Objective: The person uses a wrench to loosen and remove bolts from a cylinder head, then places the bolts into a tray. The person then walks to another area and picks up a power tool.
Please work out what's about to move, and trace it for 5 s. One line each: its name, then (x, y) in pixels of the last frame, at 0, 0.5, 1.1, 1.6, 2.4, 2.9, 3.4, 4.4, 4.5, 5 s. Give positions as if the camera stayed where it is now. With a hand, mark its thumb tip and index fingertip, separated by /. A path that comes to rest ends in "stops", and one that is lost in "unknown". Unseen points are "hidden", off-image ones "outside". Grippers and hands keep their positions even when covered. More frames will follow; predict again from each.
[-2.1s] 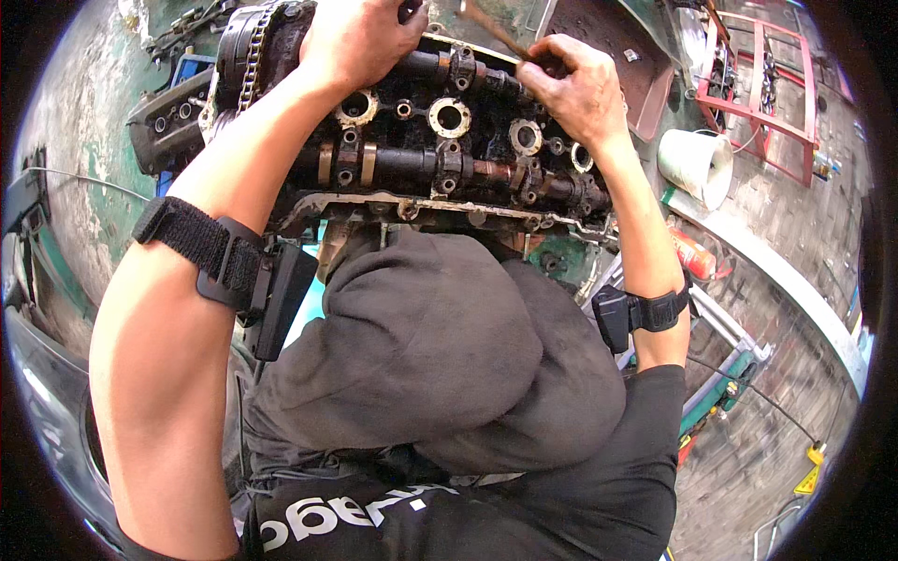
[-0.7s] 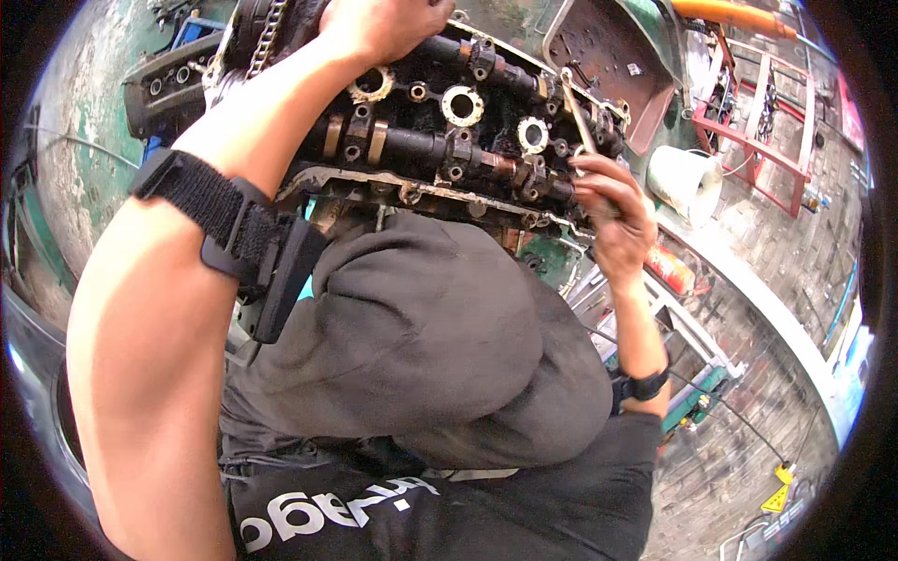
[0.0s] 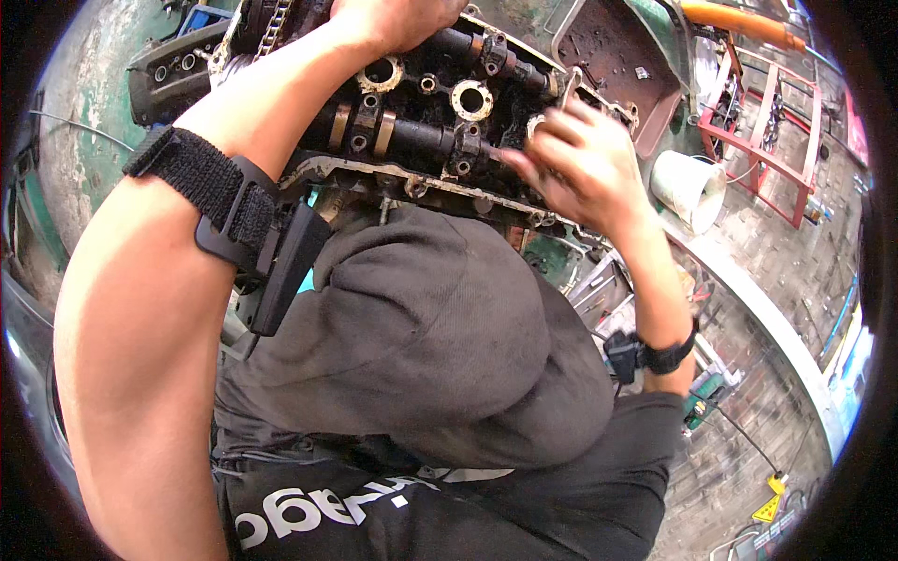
metal combination wrench: (572, 95) (613, 109) (584, 116) (568, 43) (593, 54) (606, 109) (618, 46) (591, 73) (591, 73) (684, 178)
left hand: outside outside outside outside outside outside outside (532, 56)/(543, 22) (550, 80)/(573, 40) (546, 85)/(544, 53)
right hand: (524, 149)/(550, 146) (654, 122)/(633, 106) (557, 128)/(571, 134) (575, 19)/(570, 28) (593, 31)/(581, 45) (621, 111)/(610, 101) (591, 58)/(585, 58) (603, 63)/(598, 63) (604, 63)/(599, 62) (665, 180)/(656, 163)

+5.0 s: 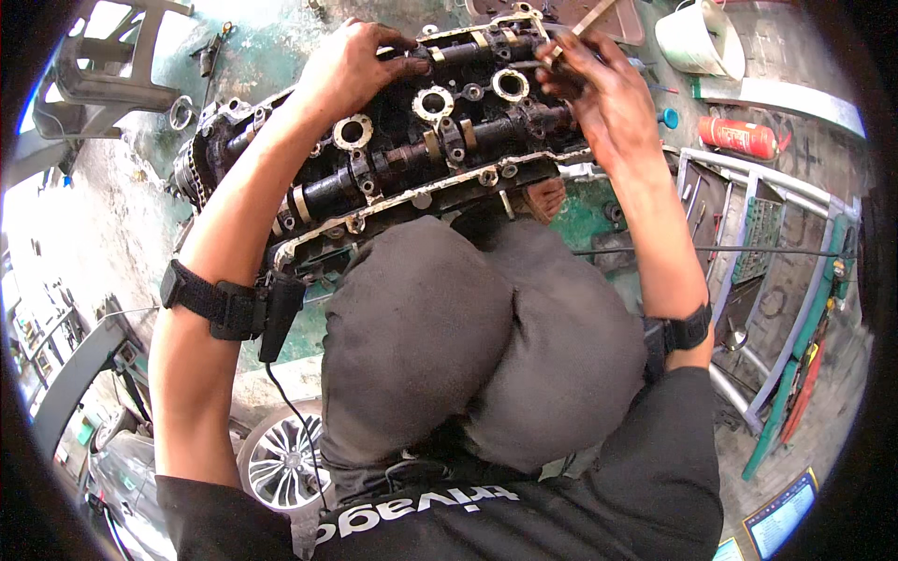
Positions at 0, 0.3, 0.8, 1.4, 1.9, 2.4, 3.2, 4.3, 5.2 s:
metal combination wrench: (589, 20) (637, 73) outside outside (325, 555) outside (706, 393) (699, 346) (604, 516)
small dark bolt: (523, 65) (590, 84) outside (368, 547) hidden hidden (228, 286) (248, 251) hidden
left hand: (417, 64)/(402, 42) (472, 58)/(480, 23) (246, 517)/(238, 544) (282, 485)/(283, 520) (300, 470)/(302, 526) (311, 500)/(317, 512) (218, 292)/(197, 244) (235, 264)/(233, 264) (404, 499)/(396, 457)
right hand: (571, 40)/(555, 33) (672, 62)/(643, 50) unknown

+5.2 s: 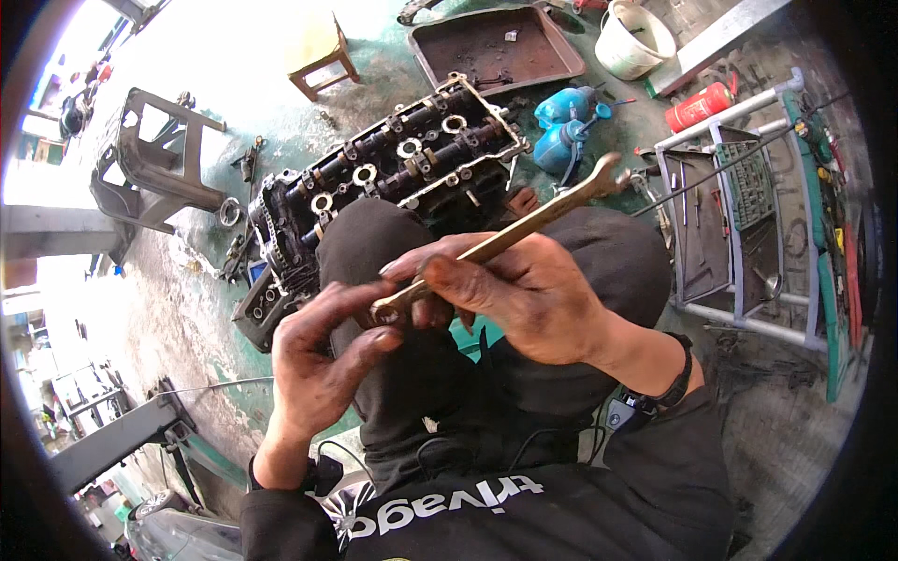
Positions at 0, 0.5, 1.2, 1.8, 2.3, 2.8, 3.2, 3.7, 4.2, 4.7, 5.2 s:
metal combination wrench: (502, 240) (422, 244) (496, 104) (499, 106) (501, 100) (500, 98) (500, 96) (500, 96) (495, 96) (495, 94) (496, 88)
left hand: (389, 332)/(382, 290) (359, 213)/(376, 221) (291, 172)/(279, 169) (290, 171)/(284, 173) (285, 172)/(280, 174) (283, 171)/(277, 174) (281, 173)/(273, 173) stops
right hand: (433, 274)/(391, 271) (480, 243)/(465, 151) (489, 93)/(494, 114) (481, 96)/(493, 112) (481, 89)/(504, 98) (477, 90)/(482, 88) (479, 75)/(488, 74) (477, 94)/(469, 87) (471, 103)/(459, 91) (476, 103)/(458, 89) (473, 86)/(487, 81)

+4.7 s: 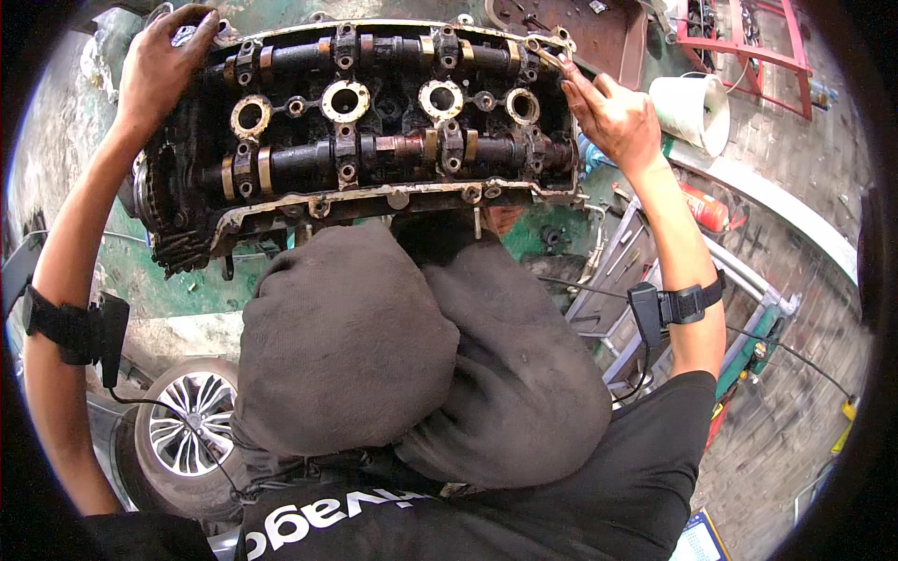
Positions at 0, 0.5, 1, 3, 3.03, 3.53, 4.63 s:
metal combination wrench: (560, 65) (565, 59) (544, 27) (353, 54) stops
left hand: (209, 20)/(205, 11) (207, 21)/(205, 11) (201, 25)/(196, 16) (171, 57)/(168, 48) (168, 60)/(166, 50) (153, 81)/(152, 71) (185, 77)/(170, 66)
right hand: (564, 92)/(560, 59) (577, 69)/(593, 75) outside (557, 39)/(558, 32) (544, 36)/(544, 28) (456, 67)/(442, 58) (367, 78)/(366, 77)

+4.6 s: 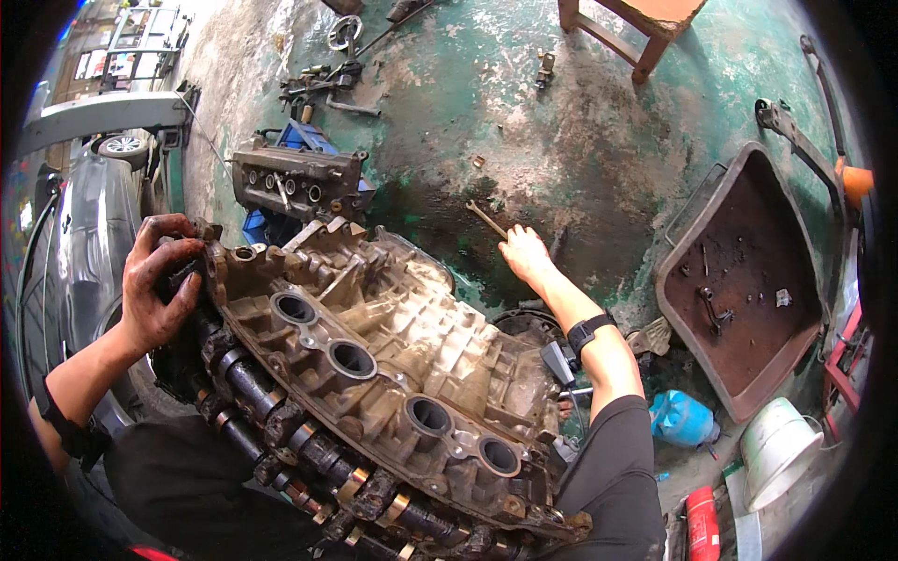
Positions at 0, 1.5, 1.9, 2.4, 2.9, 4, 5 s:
metal combination wrench: (492, 224) hidden hidden outside outside outside outside
left hand: (195, 282)/(192, 247) (247, 197)/(252, 159) (255, 204)/(260, 162) (210, 188)/(197, 144) (197, 221)/(209, 156) (225, 213)/(233, 172) (221, 217)/(233, 177)

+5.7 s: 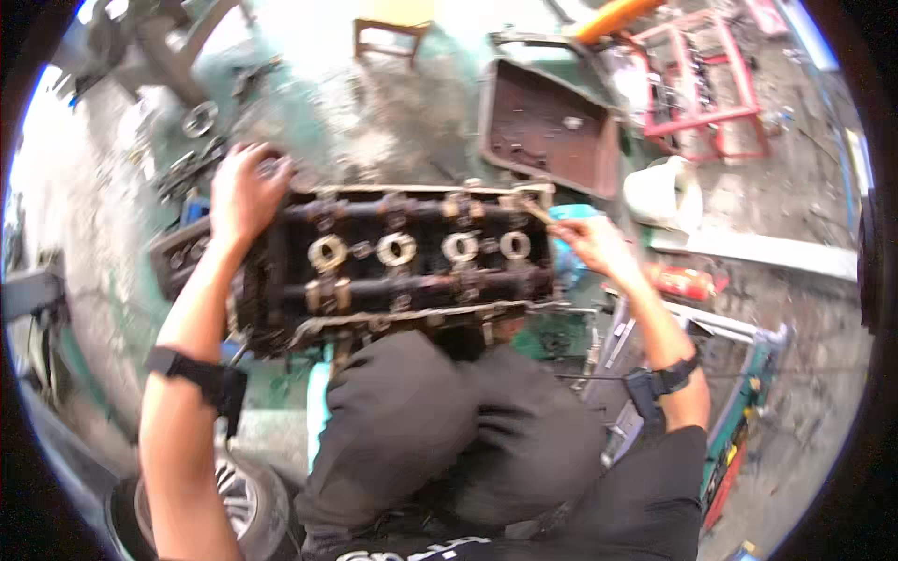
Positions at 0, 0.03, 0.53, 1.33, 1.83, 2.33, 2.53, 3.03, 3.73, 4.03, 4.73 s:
metal combination wrench: (544, 216) (543, 217) (550, 204) (507, 164) (581, 219) (546, 232) (553, 226) (540, 232) (554, 213) (555, 183) (508, 224)
right hand: (557, 231)/(557, 231) (556, 232)/(557, 233) (564, 212)/(571, 222) (469, 166)/(431, 131) (590, 235)/(590, 226) (549, 248)/(547, 234) (574, 245)/(567, 233) (557, 254)/(550, 246) (578, 229)/(574, 228) (580, 171)/(575, 177) (507, 254)/(480, 229)

